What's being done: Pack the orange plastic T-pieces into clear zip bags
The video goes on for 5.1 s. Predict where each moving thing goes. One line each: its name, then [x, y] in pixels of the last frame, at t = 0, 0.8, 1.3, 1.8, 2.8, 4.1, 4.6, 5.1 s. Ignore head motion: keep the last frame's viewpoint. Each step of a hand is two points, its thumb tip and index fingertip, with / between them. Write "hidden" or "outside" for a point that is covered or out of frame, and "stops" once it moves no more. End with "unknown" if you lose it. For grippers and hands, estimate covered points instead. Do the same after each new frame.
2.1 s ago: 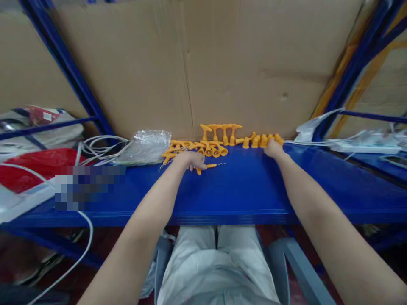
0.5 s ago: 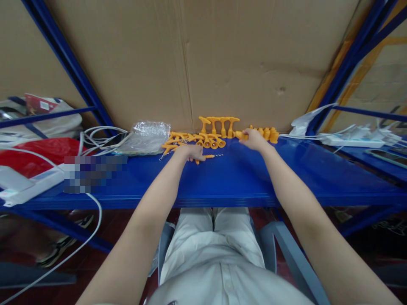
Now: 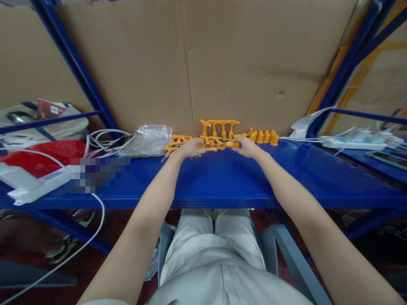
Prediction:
orange T-handle corkscrew: [203, 149] [205, 147] [207, 149] [207, 147] [208, 148] [208, 146] [209, 144] [227, 139]
orange bell-shaped plastic sleeve: [233, 145] [231, 147] [226, 149] [224, 146] [224, 147] [225, 146] [227, 144] [236, 138]
left hand: [204, 153]/[204, 151] [205, 151]/[206, 149] [206, 152]/[207, 148] [206, 152]/[206, 147] [207, 151]/[207, 147] [207, 151]/[208, 145] [209, 148]/[209, 138] [190, 154]/[190, 148]
right hand: [233, 149]/[229, 144] [231, 151]/[226, 146] [226, 154]/[222, 147] [225, 147]/[226, 147] [224, 145]/[227, 146] [224, 142]/[228, 149] [228, 138]/[229, 143] [231, 142]/[234, 136]

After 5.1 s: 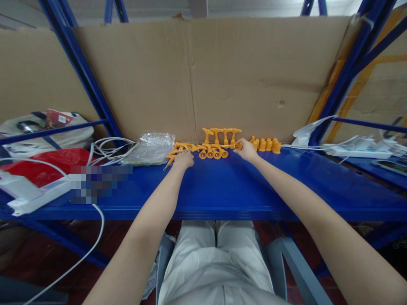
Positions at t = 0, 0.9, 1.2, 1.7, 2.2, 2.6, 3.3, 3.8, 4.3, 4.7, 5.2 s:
orange bell-shaped plastic sleeve: [238, 146] [232, 155] stops
orange T-handle corkscrew: [181, 152] [182, 152] [189, 158] [193, 163] [201, 164] [205, 156] [205, 154] [205, 154] [208, 153] stops
orange bell-shaped plastic sleeve: [277, 147] [277, 147] [277, 147] [276, 147] [277, 146] [265, 139] [233, 153] [232, 152] [229, 153] [228, 155] [226, 152]
left hand: [193, 161]/[192, 155] [194, 157]/[191, 151] [193, 160]/[197, 155] [193, 164]/[200, 162] [198, 166]/[204, 164] [204, 158]/[208, 154] [204, 156]/[207, 152] [203, 155]/[206, 152] [208, 156]/[211, 152] stops
right hand: [234, 149]/[237, 143] [228, 156]/[229, 147] [237, 146]/[236, 140] [270, 152]/[274, 143] [269, 150]/[273, 146] [264, 142]/[264, 136] [234, 157]/[229, 152] [232, 156]/[226, 150] [228, 155]/[220, 150] [226, 157]/[219, 152] [229, 154]/[228, 149]

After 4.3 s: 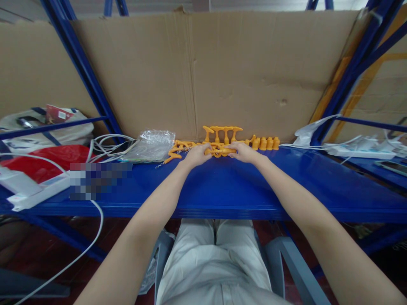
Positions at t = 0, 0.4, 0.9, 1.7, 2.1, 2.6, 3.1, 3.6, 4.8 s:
orange T-handle corkscrew: [209, 152] [209, 153] [209, 152] [209, 152] [209, 152] [209, 151] [210, 152] [210, 151] [233, 138]
orange bell-shaped plastic sleeve: [229, 152] [228, 153] [226, 150] [226, 151] [227, 152] [226, 151] [227, 151] [228, 151] [244, 142]
left hand: [209, 154]/[211, 151] [209, 157]/[212, 152] [208, 155]/[211, 151] [208, 155]/[211, 151] [209, 155]/[212, 150] [209, 155]/[211, 150] [209, 155]/[212, 149] [210, 155]/[212, 150] [182, 157]/[182, 151]
right hand: [228, 154]/[221, 149] [227, 155]/[219, 151] [229, 153]/[229, 148] [229, 154]/[231, 150] [228, 147]/[233, 155] [229, 152]/[230, 149] [229, 142]/[233, 155] [230, 142]/[230, 152] [238, 139]/[244, 140]

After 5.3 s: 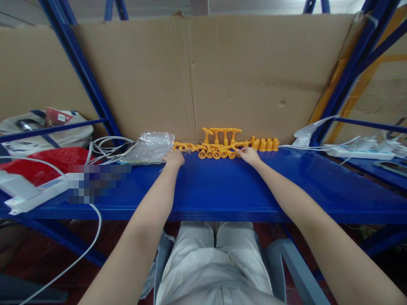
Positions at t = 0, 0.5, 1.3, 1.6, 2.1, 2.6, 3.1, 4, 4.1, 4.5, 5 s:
orange T-handle corkscrew: [173, 158] [183, 159] [189, 161] [195, 160] [205, 159] [208, 158] [205, 153] stops
orange bell-shaped plastic sleeve: hidden [246, 146] [246, 146] [246, 146] [246, 146] [249, 151] [239, 150] [228, 154] stops
left hand: [181, 157]/[177, 152] [187, 159]/[186, 155] [188, 162]/[193, 161] [194, 163]/[199, 162] [204, 162]/[207, 160] [210, 161]/[210, 160] [207, 156]/[206, 153] [210, 156]/[209, 154] stops
right hand: [235, 149]/[237, 153] [235, 151]/[232, 153] [253, 151]/[253, 140] [247, 149]/[244, 140] [249, 145]/[247, 143] [249, 152]/[248, 147] [242, 153]/[238, 149] [227, 156]/[221, 152] [227, 156]/[222, 151] [230, 153]/[229, 148] [229, 150]/[231, 150]

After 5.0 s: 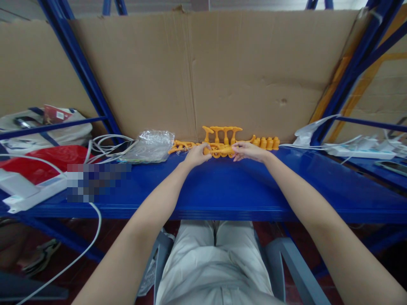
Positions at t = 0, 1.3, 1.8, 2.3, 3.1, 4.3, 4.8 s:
orange T-handle corkscrew: [208, 152] [209, 151] [209, 151] [209, 152] [209, 152] [239, 141] [235, 145]
orange bell-shaped plastic sleeve: [226, 151] [228, 151] [227, 151] [227, 152] [227, 150] [249, 147] [245, 151]
left hand: [209, 156]/[210, 151] [210, 155]/[210, 150] [210, 155]/[210, 150] [210, 154]/[210, 150] [210, 155]/[210, 150] [186, 156]/[188, 148] [183, 154]/[187, 151]
right hand: [229, 149]/[231, 149] [230, 143]/[232, 156] [230, 156]/[227, 148] [229, 150]/[231, 154] [230, 144]/[232, 155] [241, 146]/[244, 145] [241, 152]/[239, 151]

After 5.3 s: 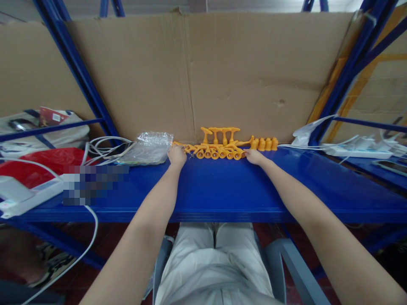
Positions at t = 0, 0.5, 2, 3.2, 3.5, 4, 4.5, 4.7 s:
orange T-handle corkscrew: [177, 152] [197, 161] [194, 160] [192, 161] [196, 162] [201, 153] [204, 152] [207, 153]
orange bell-shaped plastic sleeve: [254, 146] [254, 146] [256, 145] [256, 149] [254, 146] [234, 150] [230, 151] [226, 152]
left hand: [181, 150]/[185, 148] [207, 155]/[207, 158] [198, 162]/[202, 161] [190, 162]/[194, 161] [194, 163]/[197, 162] [202, 157]/[203, 153] [203, 157]/[204, 153] [206, 156]/[207, 153]
right hand: [243, 154]/[239, 153] [250, 148]/[246, 146] [257, 147]/[255, 145] [251, 154]/[255, 152] [255, 150]/[254, 144] [235, 153]/[229, 149] [232, 154]/[228, 150] [229, 154]/[223, 150]

